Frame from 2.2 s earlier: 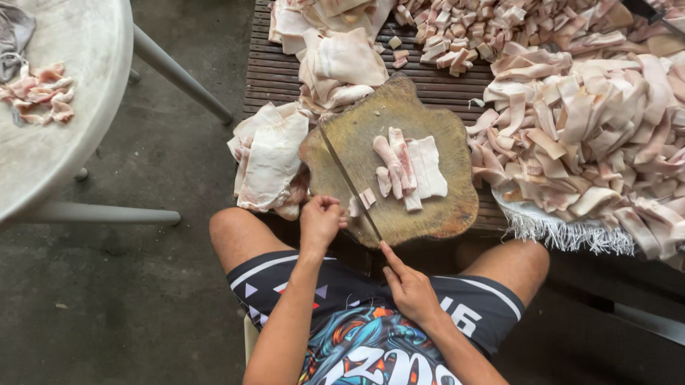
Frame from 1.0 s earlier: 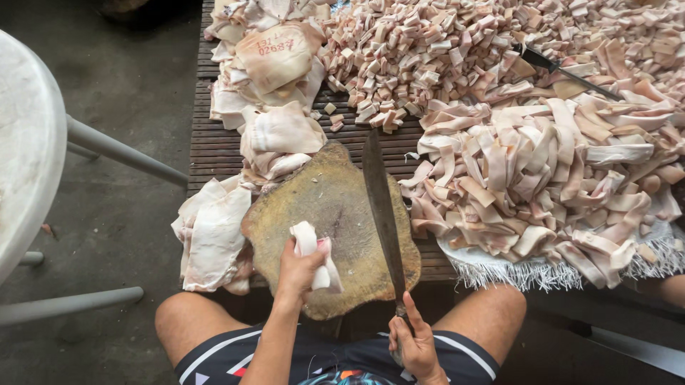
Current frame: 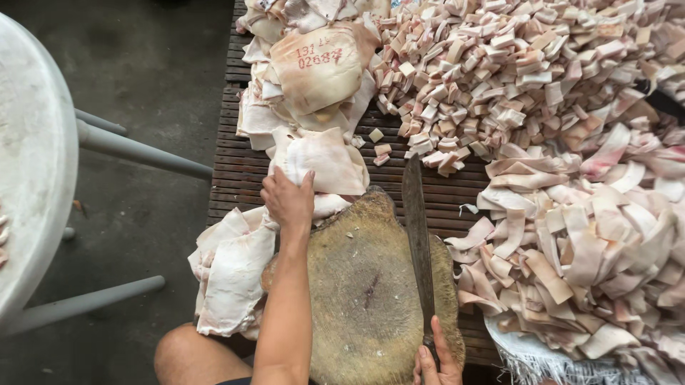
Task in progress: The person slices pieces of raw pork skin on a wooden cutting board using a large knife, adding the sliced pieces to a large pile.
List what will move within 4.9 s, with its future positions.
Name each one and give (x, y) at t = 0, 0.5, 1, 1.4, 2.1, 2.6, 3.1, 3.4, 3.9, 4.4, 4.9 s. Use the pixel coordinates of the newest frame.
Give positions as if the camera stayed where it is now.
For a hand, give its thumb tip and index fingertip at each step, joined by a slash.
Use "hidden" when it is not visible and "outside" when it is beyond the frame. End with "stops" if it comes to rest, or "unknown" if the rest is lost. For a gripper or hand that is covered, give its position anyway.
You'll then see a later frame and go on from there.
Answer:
large knife: (421, 257) (437, 244) (449, 253) (458, 271) (455, 284) (426, 294) (403, 325) (424, 324) (429, 332) (364, 327) (356, 326)
white pork skin sheet: (318, 161) (350, 182) (363, 280) (385, 315) (327, 377) (314, 329) (333, 305) (353, 311) (344, 321) (319, 307) (318, 305)
left hand: (312, 176)/(281, 171) (352, 223)/(350, 211) (309, 307)/(293, 301) (368, 314)/(363, 294) (346, 311)/(343, 285) (285, 357)/(257, 345) (322, 336)/(306, 330) (333, 304)/(326, 290) (297, 332)/(301, 293) (278, 315)/(283, 298) (278, 316)/(281, 300)
right hand: (421, 355)/(435, 325) (431, 341)/(446, 309) (440, 341)/(458, 306) (442, 355)/(465, 321) (438, 367)/(461, 333) outside/(439, 348) outside/(423, 379) outside/(442, 373) outside/(445, 384) outside outside

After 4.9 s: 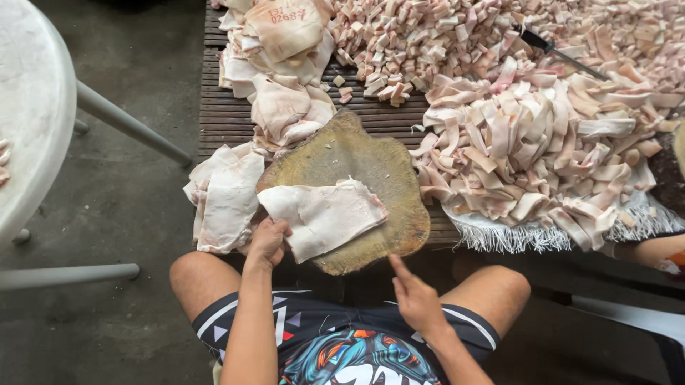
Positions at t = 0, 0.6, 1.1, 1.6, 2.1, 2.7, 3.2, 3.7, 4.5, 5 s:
large knife: (357, 204) (350, 206) (391, 196) (369, 187) (352, 212) (340, 219) (434, 162) (338, 194) (330, 216) (318, 203)
white pork skin sheet: (323, 216) (329, 224) (326, 221) (336, 220) (329, 222) (336, 223) (345, 214) (346, 208) (358, 215) (365, 208)
left hand: (291, 229)/(292, 218) (304, 238)/(307, 231) (298, 233)/(301, 221) (311, 225)/(315, 221) (305, 237)/(309, 224) (294, 223)/(290, 209) (308, 221)/(302, 213) (307, 226)/(302, 219) (332, 220)/(327, 225) (330, 234)/(327, 230)
right hand: (394, 281)/(395, 252) (380, 284)/(376, 256) (394, 288)/(392, 288) (400, 292)/(406, 254) (383, 289)/(383, 260) (369, 283)/(368, 254) (419, 323)/(443, 312) (379, 282)/(378, 250) (364, 284)/(362, 255) (357, 278)/(355, 247)

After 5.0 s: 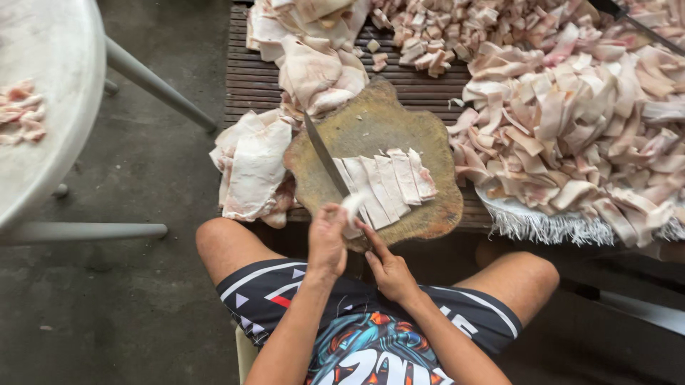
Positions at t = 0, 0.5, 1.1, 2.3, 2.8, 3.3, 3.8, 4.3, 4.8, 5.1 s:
large knife: (335, 179) (351, 175) (427, 168) (537, 161) (423, 192) (438, 166) (447, 151) stops
pinkish pork skin sheet with hole: (316, 73) (316, 73) (316, 73) (316, 73) (329, 86) (395, 69) (384, 186) (381, 190) stops
left hand: (345, 212)/(342, 208) (313, 208)/(297, 195) (383, 175)/(329, 157) (447, 86)/(442, 80) (330, 100)/(313, 105) (366, 82)/(365, 65) (376, 199)/(366, 178) (365, 205)/(361, 192) (369, 197)/(360, 192) (349, 207)/(344, 215)
right hand: (369, 258)/(370, 227) (388, 279)/(390, 253) (431, 262)/(445, 233) (487, 261)/(514, 244) (429, 259)/(440, 238) (436, 228)/(449, 204) (436, 224)/(454, 198) stops

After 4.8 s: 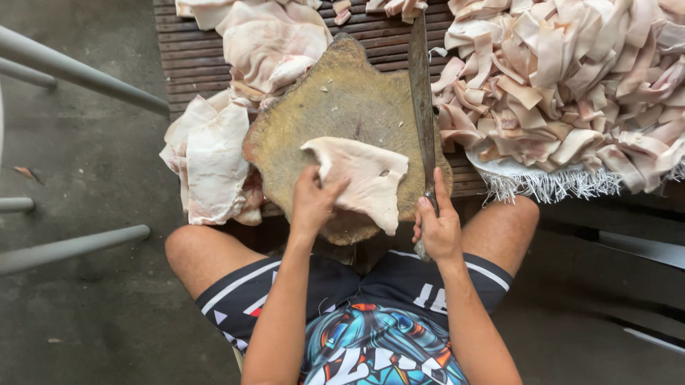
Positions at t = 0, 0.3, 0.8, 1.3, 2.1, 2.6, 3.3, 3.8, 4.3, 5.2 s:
large knife: (425, 118) (424, 121) (425, 117) (428, 123) (441, 156) (365, 157) (359, 155) (354, 153) (429, 125) (322, 191)
pinkish pork skin sheet with hole: (361, 180) (358, 180) (363, 179) (358, 183) (383, 174) (342, 191) (339, 199) (339, 197) (340, 193) (343, 193)
left hand: (344, 185)/(333, 179) (324, 199)/(320, 207) (345, 166)/(330, 185) (333, 196)/(345, 189) (376, 138)/(385, 126) (304, 183)/(310, 186) (300, 194)/(300, 199) (306, 187)/(308, 192) (304, 197)/(306, 197) (306, 188)/(305, 184)
right hand: (422, 203)/(438, 169) (422, 201)/(439, 169) (423, 200)/(439, 167) (425, 203)/(440, 170) (437, 254)/(455, 216) (399, 262)/(403, 229) (389, 271)/(394, 242) (393, 263)/(396, 230) (432, 323)/(437, 300) (365, 272)/(360, 241)

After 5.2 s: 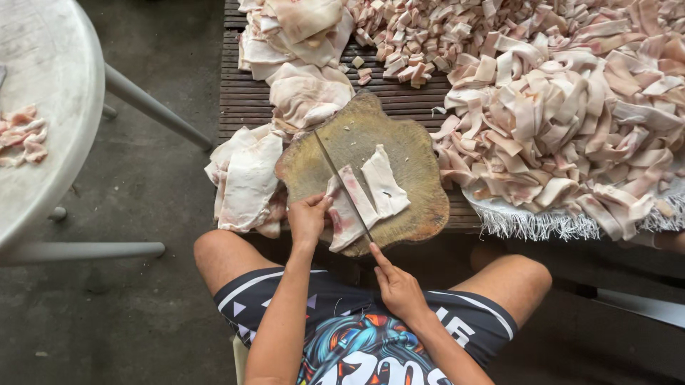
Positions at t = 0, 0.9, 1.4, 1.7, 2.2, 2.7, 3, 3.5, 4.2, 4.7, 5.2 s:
large knife: (347, 195) (372, 187) (337, 194) (506, 134) (342, 194) (375, 190) (349, 187) (360, 162) (322, 197) (373, 186) (373, 193)
pinkish pork skin sheet with hole: (364, 200) (367, 206) (365, 195) (365, 195) (366, 188) (386, 181) (377, 182) (380, 184) stops
small pork skin scrap: hidden hidden hidden hidden hidden hidden hidden hidden hidden (394, 143) (427, 134)
left hand: (329, 199)/(328, 196) (326, 203)/(326, 202) (324, 216)/(329, 216) (293, 213)/(299, 218) (345, 215)/(337, 224) (325, 218)/(324, 206) (332, 242)/(333, 233) (335, 244)/(336, 237) (340, 239)/(343, 232) (343, 178)/(341, 166) (351, 219)/(346, 218)
right hand: (378, 269)/(376, 240) (397, 260)/(399, 232) (372, 272)/(368, 240) (434, 311)/(460, 298) (377, 274)/(376, 246) (393, 261)/(399, 229) (384, 273)/(384, 241) (403, 286)/(406, 255) (361, 265)/(356, 236) (396, 271)/(399, 241) (395, 275)/(400, 244)

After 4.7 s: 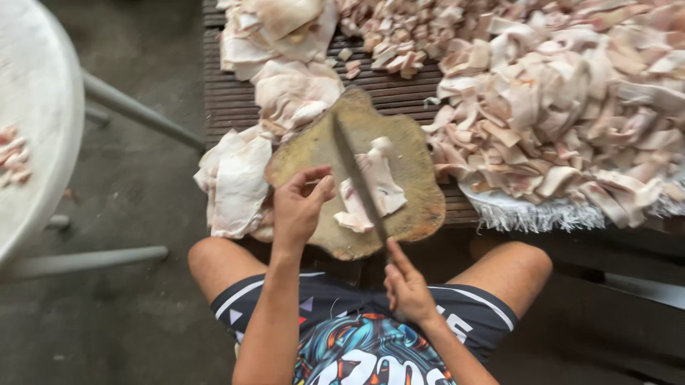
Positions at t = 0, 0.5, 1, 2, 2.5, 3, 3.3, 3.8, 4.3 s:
large knife: (363, 189) (363, 196) (348, 195) (324, 206) (407, 174) (465, 159) (474, 155) (447, 174) (544, 158)
pinkish pork skin sheet with hole: (376, 190) (376, 190) (376, 190) (376, 190) (372, 186) (383, 165) (389, 158) (374, 188) (479, 103)
small pork skin scrap: (381, 145) (415, 134) (415, 134) (415, 134) (415, 134) (415, 134) (434, 134) (390, 161) hidden
left hand: (328, 184)/(327, 171) (341, 224)/(337, 222) (325, 223)/(320, 213) (318, 225)/(313, 223) (384, 206)/(335, 187) (380, 172)/(365, 168) (414, 148)/(414, 135) (384, 189)/(376, 175) (485, 110)/(471, 95)
right hand: (388, 275)/(391, 244) (387, 280)/(392, 247) (379, 278)/(379, 248) (365, 282)/(359, 252) (417, 271)/(426, 239) (459, 253)/(475, 225) (465, 247)/(480, 221) (446, 261)/(459, 233) (496, 266)/(527, 246)

